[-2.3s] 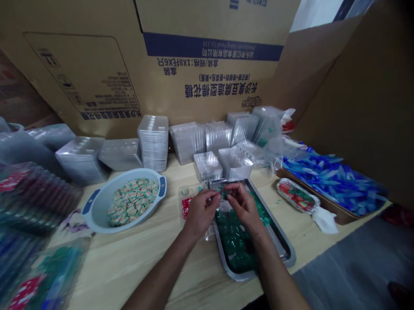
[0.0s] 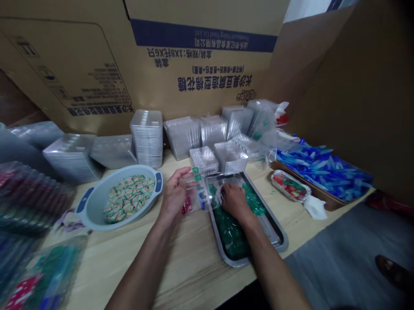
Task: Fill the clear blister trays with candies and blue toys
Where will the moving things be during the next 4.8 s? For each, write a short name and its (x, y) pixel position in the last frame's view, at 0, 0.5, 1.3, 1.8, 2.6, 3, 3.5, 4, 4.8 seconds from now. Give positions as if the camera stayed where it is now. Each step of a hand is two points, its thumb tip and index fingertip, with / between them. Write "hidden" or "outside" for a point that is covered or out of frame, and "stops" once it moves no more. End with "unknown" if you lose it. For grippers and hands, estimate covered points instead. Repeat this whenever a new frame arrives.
clear blister tray for green candies: (193, 184) (208, 191) (203, 186) (199, 183) (193, 179) (193, 182) (196, 183) (194, 180) (190, 177)
green candy: hidden (218, 185) (210, 182) hidden hidden hidden hidden hidden (204, 175)
left hand: (189, 180)/(190, 169) (216, 190)/(218, 187) (206, 184)/(211, 186) unknown
right hand: (226, 194)/(220, 191) (220, 187)/(217, 179) (214, 183)/(217, 176) outside/(380, 167) (201, 178)/(201, 183) (202, 180)/(200, 182) (204, 180)/(202, 181) (201, 178)/(201, 178) (209, 177)/(208, 177)

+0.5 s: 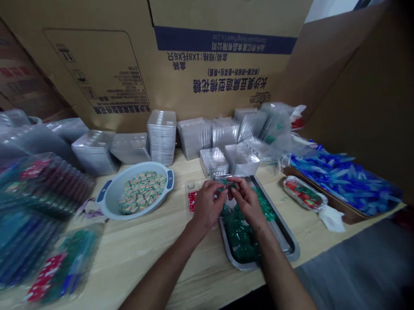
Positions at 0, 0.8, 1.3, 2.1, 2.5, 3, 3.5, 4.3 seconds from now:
clear blister tray for green candies: (218, 191) (213, 186) (210, 183) (204, 179) (203, 182) (206, 183) (204, 180) (201, 177)
green candy: (228, 186) (221, 182) hidden hidden hidden hidden hidden (215, 175)
left hand: (226, 191)/(228, 188) (217, 184)/(221, 187) unknown
right hand: (231, 188)/(228, 180) (225, 184)/(228, 177) outside/(412, 180) (212, 178)/(212, 182) (212, 180)/(210, 182) (215, 180)/(212, 181) (212, 178)/(211, 178) (219, 178)/(219, 177)

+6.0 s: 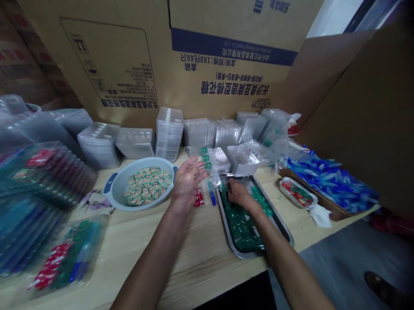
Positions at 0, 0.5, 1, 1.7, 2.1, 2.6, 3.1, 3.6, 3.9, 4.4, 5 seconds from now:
clear blister tray for green candies: (202, 167) (210, 172) (213, 173) (210, 175) (210, 175) (194, 165) (207, 172) stops
green candy: (204, 151) (213, 159) (217, 161) (212, 162) (212, 161) (192, 151) (204, 157) (207, 158) (207, 158) (206, 158) (209, 159)
green candy: (206, 158) (214, 167) (217, 168) (214, 168) (214, 167) (195, 157) (207, 163) (209, 164) stops
green candy: (208, 165) (215, 174) (219, 175) (216, 175) (216, 174) (198, 163) (209, 169) (212, 170) stops
green candy: hidden (231, 180) (227, 178) (219, 181) (219, 180) (202, 168) (212, 177) stops
green candy: hidden hidden hidden hidden hidden hidden (231, 182) (221, 184) (218, 184) (218, 184) (214, 187)
left hand: (201, 166)/(198, 159) (209, 175)/(206, 164) (214, 178)/(211, 166) (213, 174)/(208, 166) (213, 175)/(209, 166) (192, 165)/(188, 157) (203, 171)/(199, 163) (207, 171)/(203, 163) stops
right hand: (230, 191)/(227, 187) (232, 181)/(234, 184) (233, 188)/(226, 182) (224, 184)/(221, 181) (224, 184)/(218, 178) (239, 187)/(234, 184) (235, 185)/(228, 179) (229, 190)/(218, 178) (227, 189)/(217, 179) (230, 192)/(216, 182) (227, 196)/(206, 185)

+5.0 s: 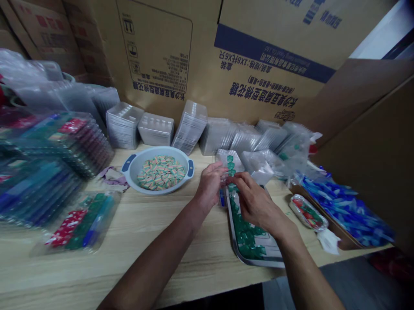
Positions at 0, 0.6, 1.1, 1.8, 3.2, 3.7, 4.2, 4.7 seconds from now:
clear blister tray for green candies: (226, 172) (225, 173) (225, 173) (226, 172) (192, 227) (188, 244) (187, 239) (187, 250)
blister tray with red candies and blue toy: (216, 195) (216, 195) (216, 195) (216, 195) (216, 195) (187, 246) (186, 241) (186, 245)
green candy: (230, 158) (227, 159) (226, 159) (228, 158) hidden (199, 225) (194, 219) (193, 231)
green candy: (231, 165) (228, 165) (228, 165) (229, 164) hidden (195, 234) (192, 229) (190, 240)
green candy: (232, 172) (230, 172) (229, 172) (230, 171) hidden (190, 244) (189, 239) (187, 249)
green candy: (232, 178) (232, 179) (231, 180) (232, 180) hidden (184, 256) (187, 251) hidden
green candy: (232, 186) (235, 186) (233, 187) (233, 188) hidden (178, 268) hidden hidden
left hand: (228, 171)/(225, 162) (224, 173)/(222, 163) (225, 172)/(220, 163) (224, 171)/(221, 163) (158, 218)/(178, 222) (172, 245)/(178, 232) (186, 265)/(184, 238) (197, 288)/(189, 258)
right hand: (244, 198)/(225, 183) (240, 189)/(235, 185) (237, 191)/(232, 188) (244, 204)/(234, 189) (221, 227)/(212, 225) (214, 244)/(195, 225) (209, 229)/(198, 222) (207, 236)/(197, 226)

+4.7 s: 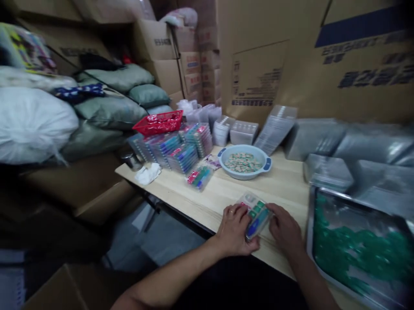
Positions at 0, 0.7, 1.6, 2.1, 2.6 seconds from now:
clear blister tray for green candies: (252, 215) (202, 168) (193, 172) (178, 145) (174, 143)
blister tray with red candies and blue toy: (252, 219) (203, 172) (195, 176) (179, 148) (174, 145)
filled blister pack: (199, 177) hidden (198, 184) (181, 152) (177, 149)
green candy: (261, 205) (210, 164) (201, 165) hidden hidden
green candy: (257, 210) (207, 169) (200, 170) hidden hidden
green candy: (253, 214) (204, 173) (198, 175) hidden hidden
left hand: (256, 241)/(253, 219) (207, 190)/(203, 181) (188, 181)/(187, 177) (169, 145)/(169, 144) (161, 146)/(165, 143)
right hand: (274, 218)/(265, 205) (266, 217)/(264, 206) (199, 181)/(199, 176) unknown

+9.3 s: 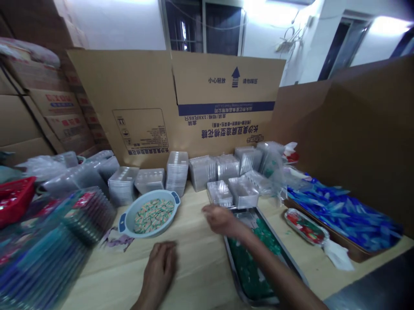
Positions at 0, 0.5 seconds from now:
right hand: (206, 217)/(201, 213) (225, 172)/(223, 159)

